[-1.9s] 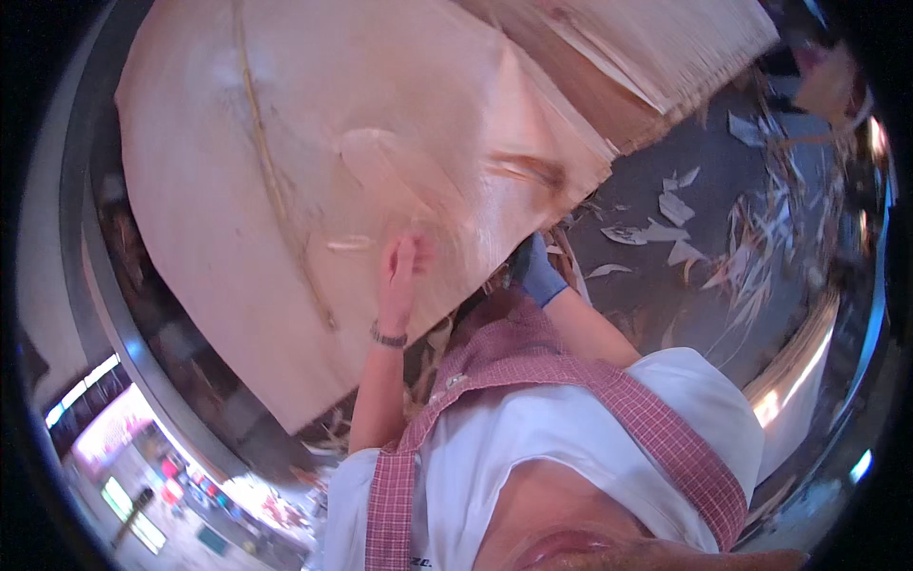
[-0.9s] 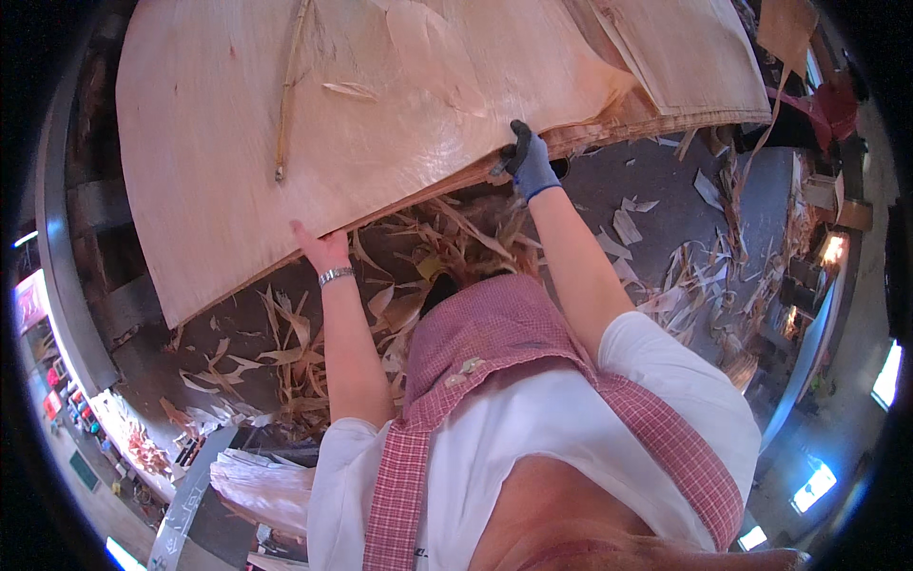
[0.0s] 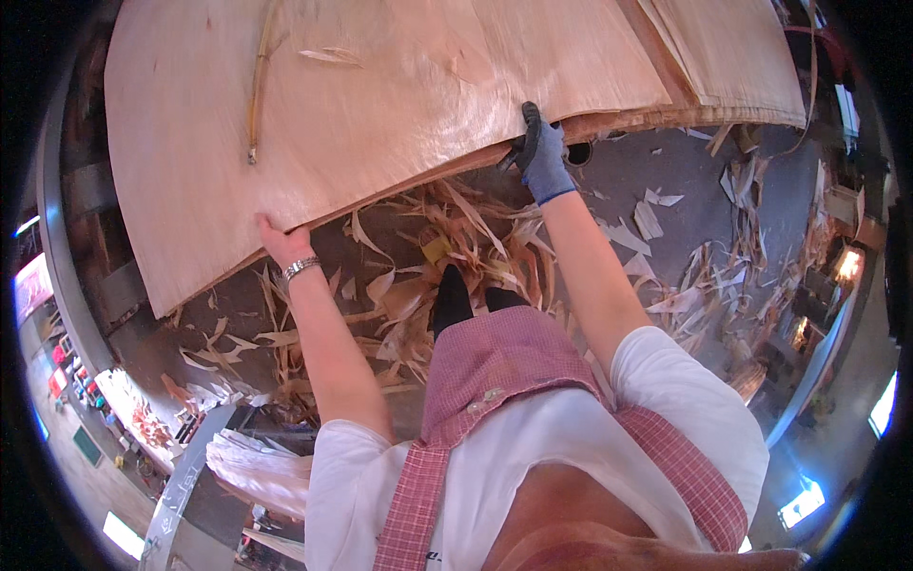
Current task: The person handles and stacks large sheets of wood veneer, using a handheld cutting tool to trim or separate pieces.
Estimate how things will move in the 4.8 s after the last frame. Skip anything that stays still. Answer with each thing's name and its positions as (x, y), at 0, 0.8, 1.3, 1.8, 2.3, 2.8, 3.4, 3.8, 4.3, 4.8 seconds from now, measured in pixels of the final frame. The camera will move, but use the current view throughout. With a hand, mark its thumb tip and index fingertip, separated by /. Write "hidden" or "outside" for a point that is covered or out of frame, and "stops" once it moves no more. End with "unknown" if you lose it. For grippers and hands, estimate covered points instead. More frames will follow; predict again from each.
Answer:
large wood veneer sheet: (342, 79) (341, 87) (345, 90) (344, 95) (348, 82) (340, 77) (340, 80) (311, 70) (284, 71) (288, 77)
utility knife: (509, 157) (520, 152) (512, 156) (500, 138) (516, 132) (500, 137) (496, 110) (501, 138) (496, 111) (496, 141)
left hand: (257, 214)/(265, 198) (265, 200)/(275, 187) (267, 202)/(276, 191) (258, 181)/(267, 169) (250, 187)/(261, 170) (243, 204)/(247, 199) (243, 180)/(242, 179) (208, 223)/(218, 209) (212, 228)/(218, 222) (212, 219)/(219, 216)
right hand: (525, 104)/(539, 102) (529, 96)/(543, 101) (528, 101)/(530, 106) (521, 84)/(529, 89) (529, 73)/(533, 78) (510, 80)/(513, 90) (514, 61)/(506, 70) (511, 80)/(501, 94) (503, 58)/(498, 64) (503, 87)/(498, 104)

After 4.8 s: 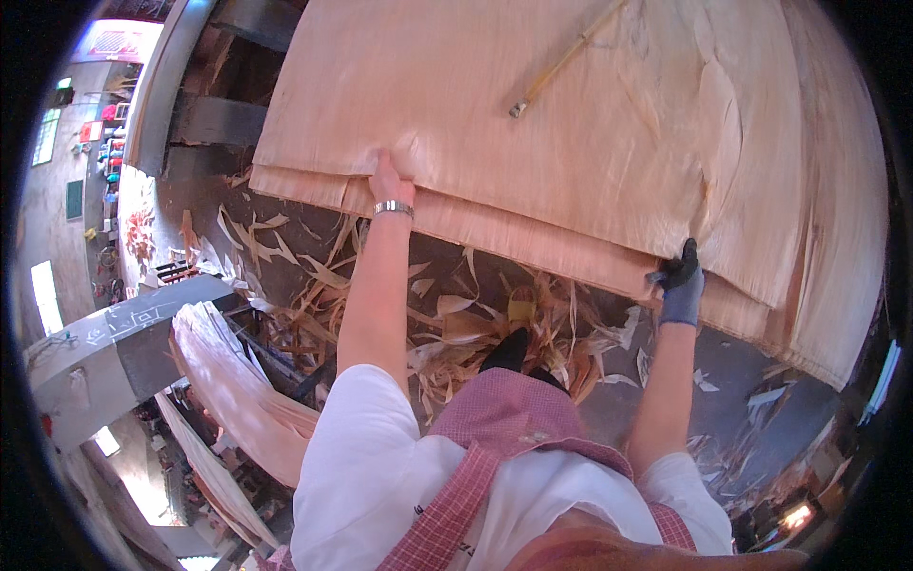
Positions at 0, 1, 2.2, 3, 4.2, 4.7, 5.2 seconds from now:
large wood veneer sheet: (556, 93) (563, 98) (647, 59) outside outside (606, 15) (612, 5)
thin bamboo stick: (582, 40) (582, 40) (582, 40) (582, 40) (582, 40) (582, 40) outside
utility knife: (656, 277) (670, 269) (684, 293) (666, 303) hidden hidden hidden
left hand: (386, 146)/(389, 146) (391, 127)/(394, 134) (357, 139)/(372, 141) (323, 136)/(348, 135) (310, 152)/(307, 150) (390, 120)/(369, 96) (545, 126)/(539, 116)
right hand: (693, 243)/(676, 249) (701, 230)/(686, 236) (710, 262)/(692, 264) (707, 253)/(694, 280) (679, 257)/(673, 265) (722, 244)/(739, 243) (743, 250)/(748, 244)

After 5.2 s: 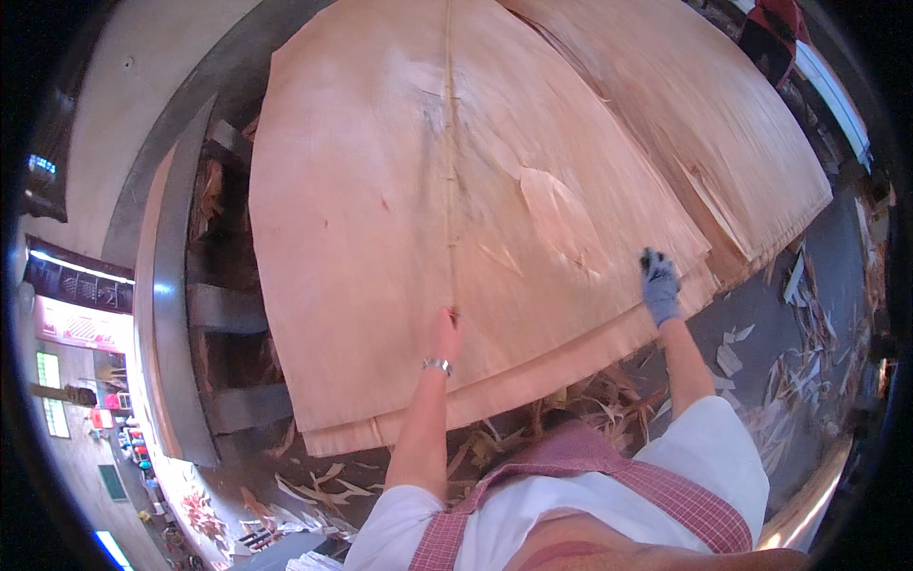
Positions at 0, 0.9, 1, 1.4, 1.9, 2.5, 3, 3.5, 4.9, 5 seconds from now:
large wood veneer sheet: (449, 200) (402, 139) stops
thin bamboo stick: (451, 157) (512, 260) (491, 251) (431, 263) (287, 296) (164, 367) (155, 422) (144, 405) (165, 444) (162, 441)
utility knife: hidden hidden hidden hidden (341, 414) (202, 425) (182, 440) (167, 410) (144, 435) (138, 433)
large wood veneer sheet with a hole: hidden hidden hidden (164, 341) (164, 341) (164, 341) (164, 341) (194, 354) (164, 378) (159, 375)
left hand: (467, 320)/(460, 314) (404, 510)/(403, 506) (396, 512)/(395, 509) (388, 533)/(391, 534) (377, 545)/(383, 549) (234, 494)/(236, 499) (176, 458)/(181, 456) (167, 449)/(172, 450) (150, 443)/(153, 442) (153, 444)/(156, 443)
right hand: (645, 268)/(647, 259) (539, 423)/(544, 417) (522, 417)/(527, 412) (457, 365)/(457, 377) (314, 378)/(320, 385) (191, 415)/(195, 415) (178, 440)/(181, 430) (167, 414)/(166, 403) (142, 432)/(146, 432) (138, 432)/(142, 432)

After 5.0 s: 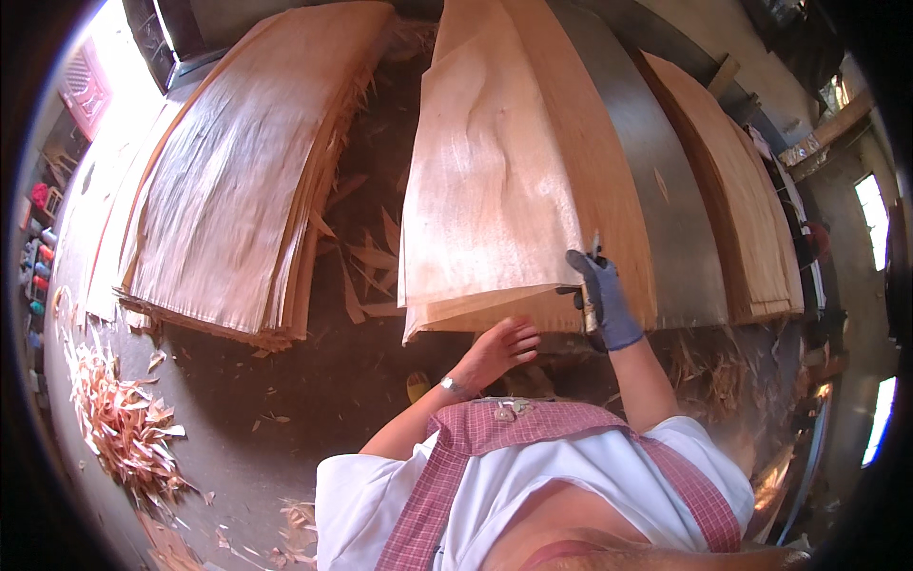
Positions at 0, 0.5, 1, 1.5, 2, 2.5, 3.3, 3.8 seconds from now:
thin bamboo stick: (588, 311) (716, 312) (705, 355) hidden hidden hidden hidden hidden
utility knife: (595, 260) (718, 282) (709, 330) (711, 285) hidden hidden hidden hidden
large wood veneer sheet with a hole: (506, 171) (558, 195) (586, 204) (613, 180) (620, 191) (635, 200) (655, 191) (663, 206)
left hand: (503, 319)/(527, 319) (421, 363)/(438, 335) (482, 370)/(479, 360) (555, 276)/(555, 282) (565, 299)/(569, 302) (558, 293)/(560, 291) (566, 297)/(565, 294) (565, 296)/(570, 297)
right hand: (574, 254)/(575, 263) (710, 278)/(703, 281) (703, 329)/(697, 326) (711, 281)/(707, 287) (697, 306)/(694, 310) (717, 299)/(715, 306) (717, 300)/(711, 305) (718, 322)/(717, 324)

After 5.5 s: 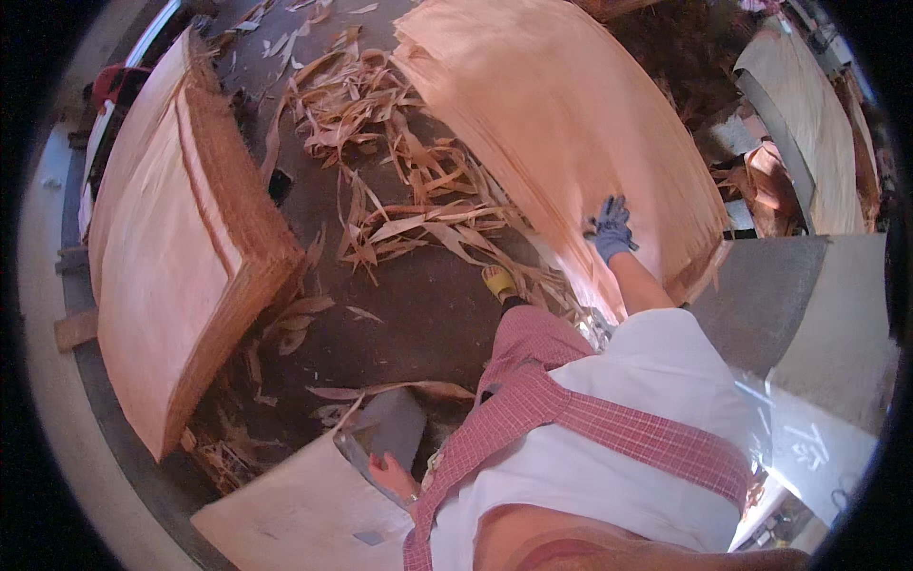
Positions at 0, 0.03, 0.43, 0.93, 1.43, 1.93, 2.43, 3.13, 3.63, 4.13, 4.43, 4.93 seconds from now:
utility knife: (593, 228) (598, 229) (619, 229) (628, 225) (622, 232) (598, 251) (571, 293) (530, 351) (632, 313) (655, 279) (673, 261) (662, 295)
bunch of narrow veneer sheets: (571, 128) (571, 128) (571, 128) (571, 128) (571, 128) (571, 128) (571, 128) (571, 128) (646, 206) (654, 229) (664, 224) (667, 226)
left hand: (383, 457)/(370, 456) (382, 447)/(368, 446) (365, 337)/(357, 332) (384, 215)/(381, 210) (466, 145)/(463, 138) (506, 112)/(510, 108) (554, 166)/(544, 154) (602, 234)/(647, 227) (649, 254)/(684, 265) (679, 252)/(689, 264) (694, 232)/(709, 240) (649, 208)/(651, 198)
right hand: (587, 234)/(608, 199) (590, 233)/(610, 200) (616, 223)/(616, 211) (623, 221)/(624, 209) (618, 228)/(618, 223) (589, 251)/(597, 245) (536, 298)/(535, 302) (531, 344)/(535, 351) (632, 295)/(635, 313) (664, 273)/(663, 278) (679, 256)/(682, 262) (665, 287)/(668, 302)

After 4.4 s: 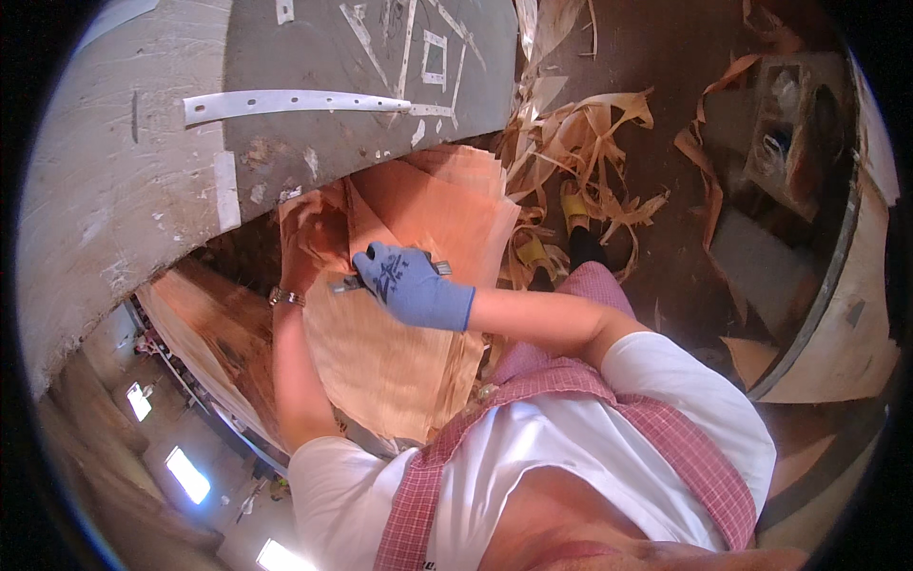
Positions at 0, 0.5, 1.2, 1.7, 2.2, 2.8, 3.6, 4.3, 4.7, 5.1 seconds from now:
utility knife: (385, 277) (425, 220) (362, 259) (431, 266) (418, 257) (402, 245) (467, 222) (459, 228) (448, 230) (478, 225)
bunch of narrow veneer sheets: (374, 321) (369, 288) (334, 288) (364, 284) (391, 282) (384, 288) (340, 293) (368, 290) (379, 281) (368, 286)
left hand: (337, 241)/(321, 210) (377, 291)/(368, 286) (330, 297)/(323, 295) (362, 279)/(345, 272) (428, 284)/(394, 263) (405, 294)/(386, 283) (342, 319)/(326, 310) (364, 288)/(311, 295) (411, 240)/(354, 238) (372, 260)/(364, 262)
right hand: (374, 279)/(374, 266) (414, 231)/(423, 199) (365, 269)/(372, 259) (411, 270)/(420, 257) (481, 215)/(498, 197) (410, 246)/(415, 235) (450, 224)/(470, 216) (439, 209)/(440, 217) (427, 211)/(425, 217) (457, 198)/(458, 205)

